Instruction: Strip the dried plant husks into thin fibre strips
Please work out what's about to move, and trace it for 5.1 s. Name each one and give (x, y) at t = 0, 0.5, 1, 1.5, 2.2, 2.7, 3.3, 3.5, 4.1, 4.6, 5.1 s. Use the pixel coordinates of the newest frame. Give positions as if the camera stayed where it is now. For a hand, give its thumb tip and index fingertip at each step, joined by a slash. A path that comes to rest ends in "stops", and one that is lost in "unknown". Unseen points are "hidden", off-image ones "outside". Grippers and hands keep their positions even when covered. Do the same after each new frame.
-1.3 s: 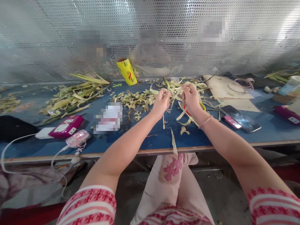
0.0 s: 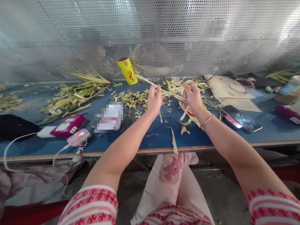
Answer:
left hand: (161, 82)/(161, 90) (173, 91)/(172, 95) (174, 91)/(170, 96) (172, 92)/(169, 99) (170, 87)/(168, 96) (166, 91)/(169, 93) (172, 89)/(173, 95) (176, 94)/(174, 100) (175, 99)/(173, 102) (163, 95)/(163, 97) (168, 102)/(166, 104)
right hand: (182, 81)/(182, 86) (181, 80)/(182, 88) (169, 92)/(174, 96) (172, 94)/(174, 98) (171, 89)/(175, 93) (180, 82)/(185, 88) (176, 87)/(181, 91) (175, 88)/(180, 92) (171, 92)/(174, 94) (174, 102)/(173, 96) (170, 96)/(172, 99)

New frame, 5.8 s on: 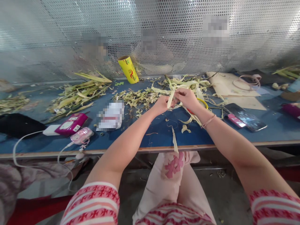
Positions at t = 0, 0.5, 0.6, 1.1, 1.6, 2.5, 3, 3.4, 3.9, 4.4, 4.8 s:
pale green dried husk strip: (172, 96) (175, 94) (174, 94) (176, 97) (177, 98) (173, 100) (172, 99) (171, 100) (175, 101) (177, 100) (174, 99)
left hand: (180, 102)/(173, 108) (173, 97)/(168, 105) (170, 97)/(166, 104) (172, 101)/(167, 107) (177, 105)/(174, 106) (172, 91)/(178, 103) (170, 95)/(171, 102) (170, 95)/(168, 102) (179, 96)/(174, 107) (178, 100)/(175, 106) (180, 104)/(177, 108)
right hand: (172, 94)/(174, 98) (175, 93)/(179, 94) (175, 93)/(179, 94) (180, 84)/(180, 90) (179, 95)/(169, 93) (172, 99)/(175, 101) (173, 96)/(178, 98) (176, 100)/(176, 98) (174, 100)/(178, 103) (177, 102)/(174, 95) (172, 97)/(177, 101)

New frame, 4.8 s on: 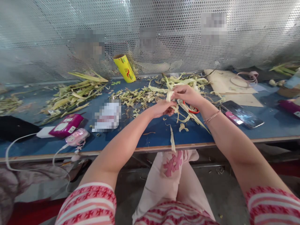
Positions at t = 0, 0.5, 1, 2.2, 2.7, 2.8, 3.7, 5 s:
left hand: (177, 103)/(174, 107) (175, 101)/(174, 107) (170, 94)/(169, 103) (172, 99)/(171, 105) (172, 98)/(172, 104) (172, 97)/(172, 104) (172, 95)/(170, 104) (165, 84)/(164, 98)
right hand: (169, 95)/(173, 99) (171, 92)/(176, 101) (175, 103)/(176, 106) (181, 74)/(183, 84) (170, 95)/(173, 96) (171, 95)/(172, 93) (173, 93)/(172, 88) (169, 90)/(167, 91)

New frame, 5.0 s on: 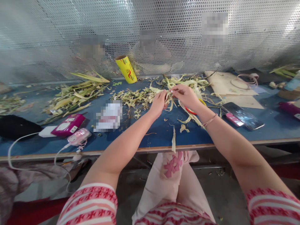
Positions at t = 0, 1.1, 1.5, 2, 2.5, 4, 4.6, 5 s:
pale green dried husk strip: (170, 95) (170, 93) (166, 93) (168, 92) (169, 93) (170, 91) (176, 89) (175, 90)
left hand: (166, 85)/(165, 99) (163, 85)/(164, 98) (158, 83)/(160, 96) (160, 83)/(161, 98) (160, 84)/(161, 98) (164, 83)/(167, 93) (176, 94)/(169, 92) (177, 92)/(172, 95)
right hand: (171, 91)/(168, 92) (175, 85)/(172, 88) (171, 87)/(171, 98) (175, 86)/(172, 93) (172, 91)/(171, 98) (174, 82)/(173, 84) (181, 77)/(179, 79) (180, 78)/(179, 81)

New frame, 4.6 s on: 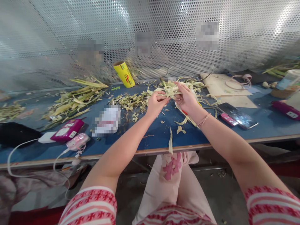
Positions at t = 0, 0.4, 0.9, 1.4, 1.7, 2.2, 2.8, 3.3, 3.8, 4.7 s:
pale green dried husk strip: (171, 92) (171, 93) (166, 94) (167, 93) (167, 95) (167, 95) (166, 94) (165, 95) (164, 95) (159, 93)
left hand: (171, 97)/(165, 95) (172, 95)/(168, 98) (162, 87)/(162, 96) (165, 90)/(166, 92) (159, 87)/(163, 94) (164, 88)/(161, 95) (159, 93)/(159, 90) (153, 84)/(161, 92) (159, 90)/(161, 95) (153, 86)/(154, 92)
right hand: (175, 80)/(174, 83) (175, 81)/(174, 84) (168, 87)/(168, 90) stops

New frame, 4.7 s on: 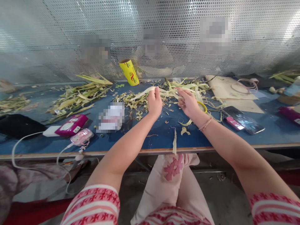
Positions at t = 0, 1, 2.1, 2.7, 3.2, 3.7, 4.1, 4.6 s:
pale green dried husk strip: (165, 92) (170, 95) (169, 97) (169, 96) stops
left hand: (159, 85)/(159, 92) (170, 89)/(168, 96) (159, 85)/(172, 95) (169, 88)/(169, 98) (169, 88)/(170, 96) (165, 86)/(167, 94) (167, 87)/(167, 96) (170, 91)/(169, 98)
right hand: (176, 86)/(177, 90) (175, 86)/(177, 91) (169, 93)/(172, 96) (171, 88)/(176, 95) (175, 85)/(179, 94) (174, 86)/(176, 94) (169, 95)/(169, 98) (171, 94)/(172, 98)

